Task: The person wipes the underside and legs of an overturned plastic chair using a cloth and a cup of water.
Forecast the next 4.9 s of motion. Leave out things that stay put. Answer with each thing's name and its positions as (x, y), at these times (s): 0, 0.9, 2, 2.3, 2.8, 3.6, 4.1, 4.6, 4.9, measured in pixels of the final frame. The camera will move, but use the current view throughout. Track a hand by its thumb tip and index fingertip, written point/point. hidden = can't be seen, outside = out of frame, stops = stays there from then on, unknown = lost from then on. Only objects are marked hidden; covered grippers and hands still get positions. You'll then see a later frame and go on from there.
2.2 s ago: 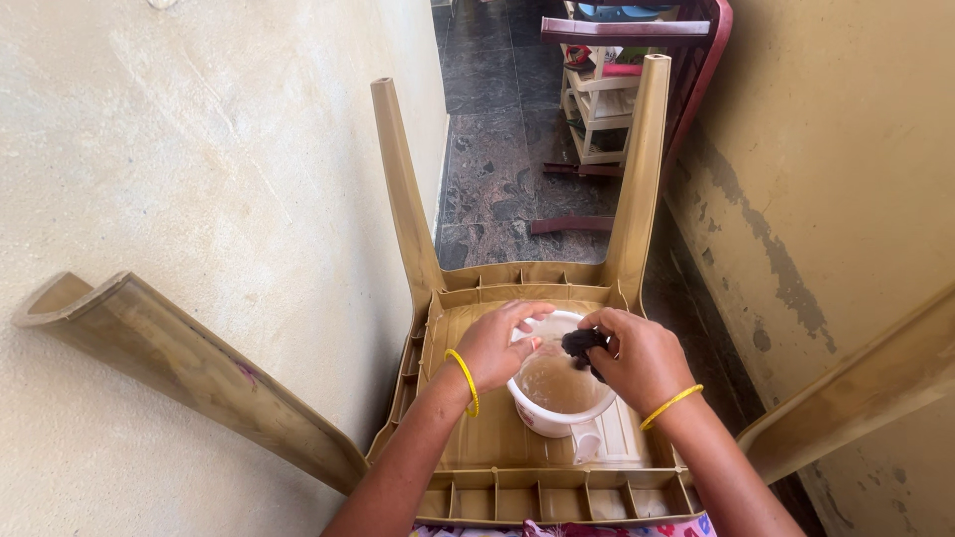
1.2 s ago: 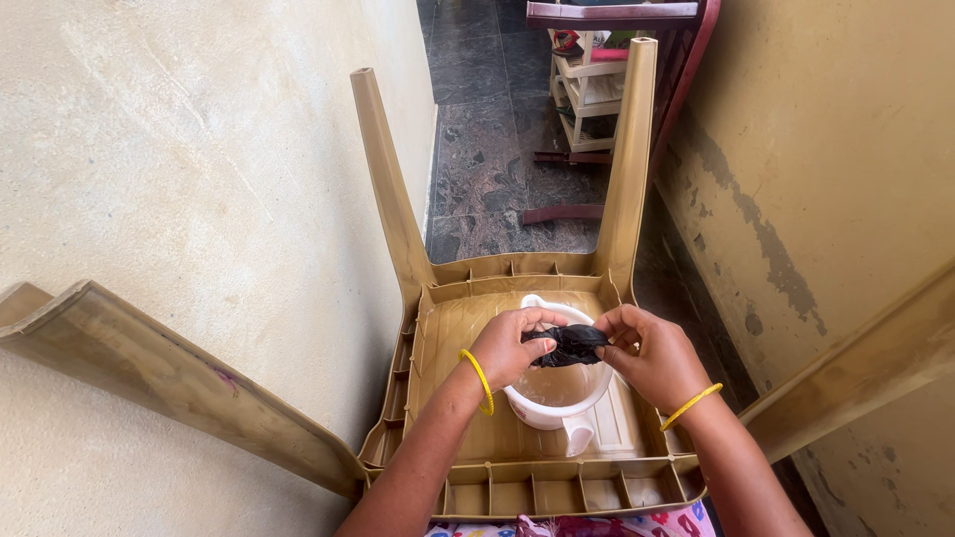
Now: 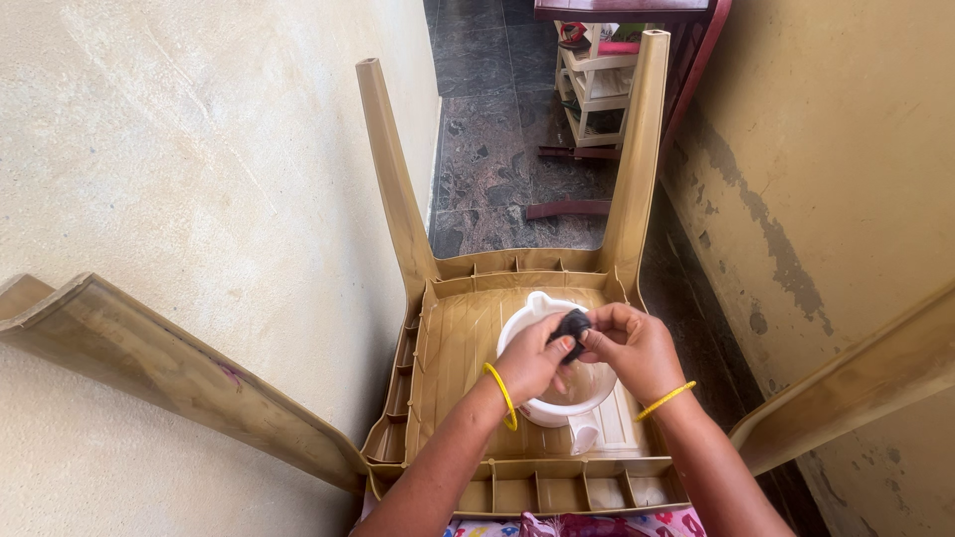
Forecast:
black cloth: (570, 334) (570, 343) (564, 338) (556, 322) (480, 337) hidden hidden (463, 345) (470, 340)
white plastic mug with floral print: (557, 368) (557, 368) (557, 368) (557, 368) (557, 355) outside hidden hidden hidden
left hand: (573, 338)/(583, 321) (561, 357)/(561, 345) (551, 347)/(546, 341) (540, 332)/(538, 318) (481, 360)/(488, 341) (830, 33)/outside (708, 185)/(721, 167) (481, 307)/(484, 291) (461, 356)/(460, 340)
right hand: (583, 333)/(582, 319) (577, 353)/(582, 349) (571, 309)/(582, 343) (565, 303)/(561, 315) (542, 426)/(551, 409) outside unknown

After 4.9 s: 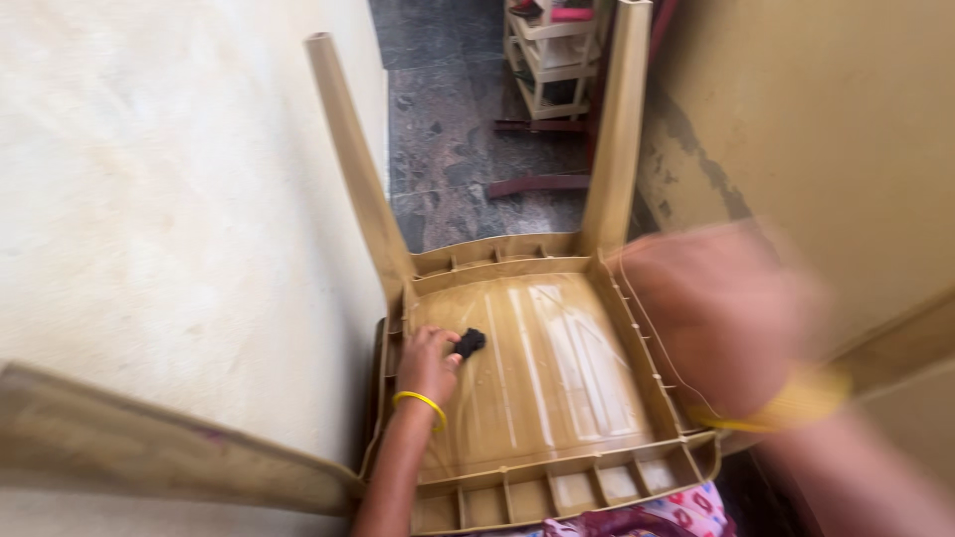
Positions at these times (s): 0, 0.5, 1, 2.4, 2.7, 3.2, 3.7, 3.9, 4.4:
black cloth: (469, 343) (478, 340) (497, 356) (599, 350) (560, 355) (456, 367) (591, 291) (625, 382) (473, 406)
left hand: (459, 359)/(456, 342) (476, 358)/(464, 347) (473, 341)/(467, 339) (448, 318)/(425, 294) (457, 317)/(437, 289) (434, 308)/(429, 286) (445, 311)/(437, 291) stops
right hand: (649, 309)/(646, 286) (540, 338)/(530, 332) (555, 332)/(547, 325) (604, 341)/(601, 339) (591, 343)/(588, 323) (460, 396)/(448, 381) (613, 317)/(614, 314) (646, 412)/(652, 410) (453, 414)/(473, 416)

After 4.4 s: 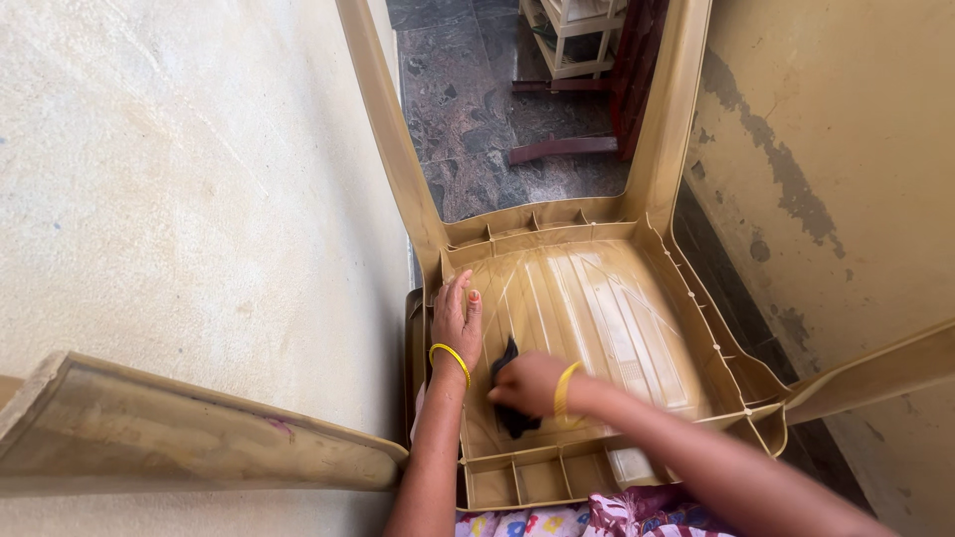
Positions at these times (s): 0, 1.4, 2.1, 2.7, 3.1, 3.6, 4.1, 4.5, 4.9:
black cloth: (512, 388) (577, 244) (479, 385) (684, 404) (563, 298) (527, 284) (494, 272) (546, 360) (477, 203)
left hand: (476, 290)/(467, 271) (441, 288)/(445, 264) (444, 289)/(451, 267) (454, 291)/(456, 271) (457, 294)/(456, 275) (552, 307)/(533, 286) (473, 299)/(471, 295) (544, 345)/(539, 345) (466, 205)/(461, 204)
right hand: (491, 397)/(510, 398) (581, 260)/(583, 251) (501, 400)/(477, 406) (700, 407)/(691, 420) (584, 284)/(555, 280) (614, 254)/(604, 247) (602, 267)/(595, 264) (602, 273)/(591, 270) (593, 270)/(585, 267)

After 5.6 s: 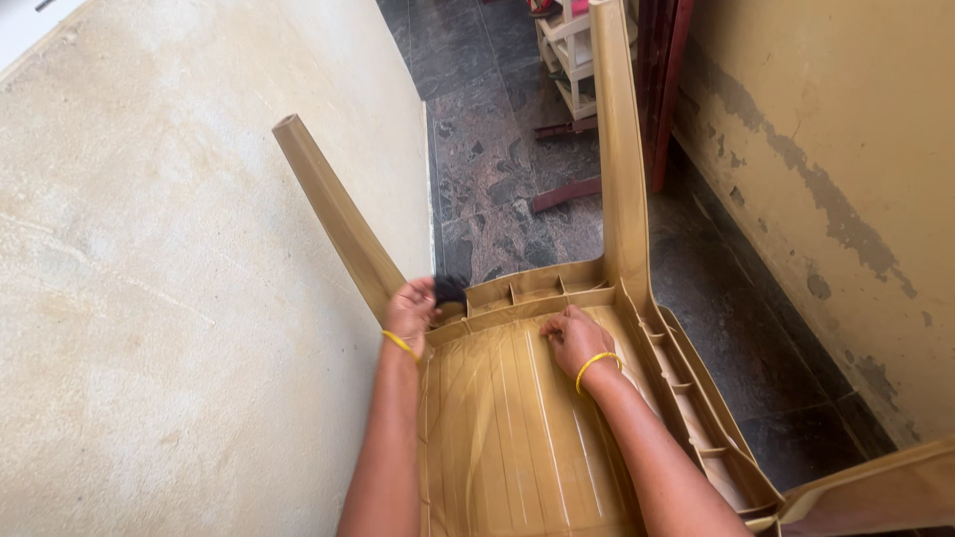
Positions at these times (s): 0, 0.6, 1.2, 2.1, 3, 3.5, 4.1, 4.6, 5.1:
black cloth: (448, 291) (433, 314) (437, 311) (504, 328) (546, 318) (485, 293) (580, 247) (607, 234) (607, 244)
left hand: (435, 298)/(432, 282) (448, 321)/(445, 323) (427, 308)/(441, 291) (470, 319)/(471, 307) (503, 352)/(477, 334) stops
right hand: (555, 337)/(547, 334) (557, 336)/(548, 333) (555, 336)/(547, 334) (551, 328)/(548, 322) (543, 314)/(532, 300) (489, 292)/(483, 290) (567, 232)/(564, 230) (608, 215)/(599, 216) (603, 234)/(599, 229)

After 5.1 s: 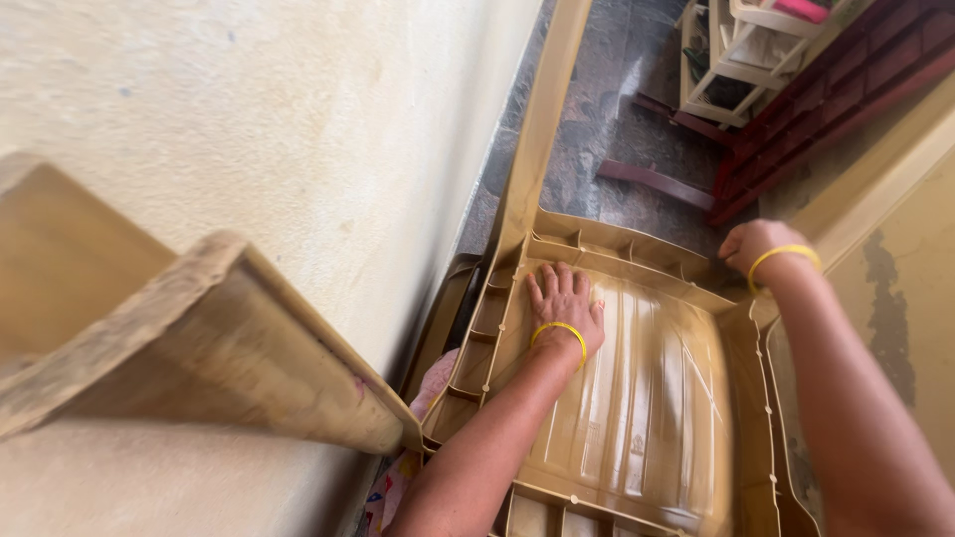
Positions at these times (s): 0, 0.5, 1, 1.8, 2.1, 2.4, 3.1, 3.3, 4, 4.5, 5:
black cloth: (727, 272) (732, 285) (739, 302) (765, 258) (882, 179) outside (782, 303) (768, 326) (756, 369) (760, 418) (796, 447)
right hand: (734, 262)/(727, 254) (699, 281)/(712, 288) (778, 293)/(769, 289) (761, 283)/(762, 267) (789, 272)/(792, 223) (953, 128)/outside (779, 342)/(775, 289) (769, 352)/(775, 321) (755, 379)/(752, 360) (772, 427)/(757, 407) (848, 462)/(834, 437)

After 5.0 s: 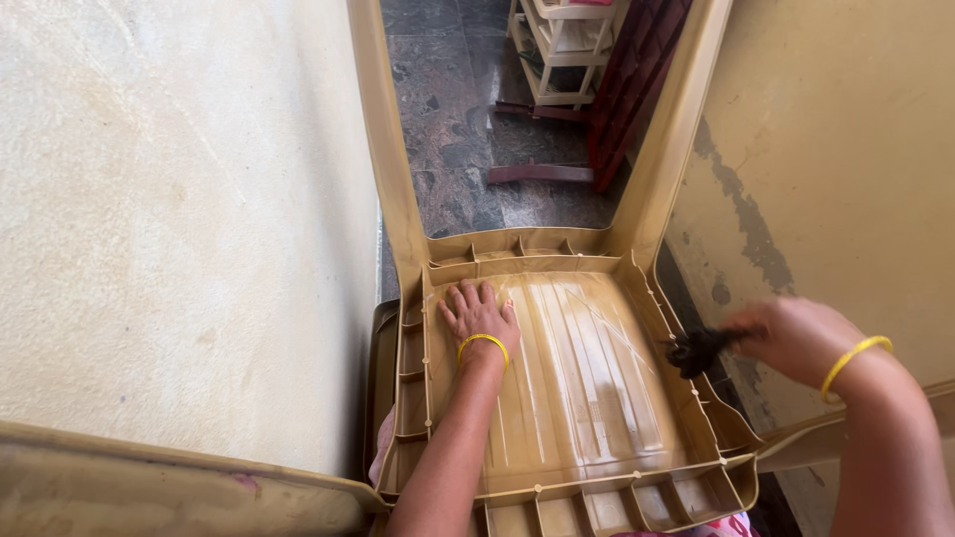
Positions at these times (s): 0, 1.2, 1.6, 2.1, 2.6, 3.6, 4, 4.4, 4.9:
black cloth: (698, 351) (454, 336) (490, 345) (482, 266) (423, 138) (428, 286) (425, 293) (420, 304) (440, 287)
left hand: (508, 304)/(481, 283) (419, 286)/(421, 272) (467, 323)/(462, 308) (478, 277)/(482, 266) (426, 142)/(423, 145) (426, 313)/(427, 307) (416, 318)/(415, 309) (406, 314)/(413, 308) (447, 299)/(449, 270)
right hand: (736, 345)/(723, 329) (467, 353)/(451, 341) (555, 295)/(556, 284) (563, 305)/(558, 302) (567, 307)/(562, 301) (570, 309)/(563, 304) (573, 308)/(567, 304) (567, 306)/(561, 300) (565, 304)/(560, 299)

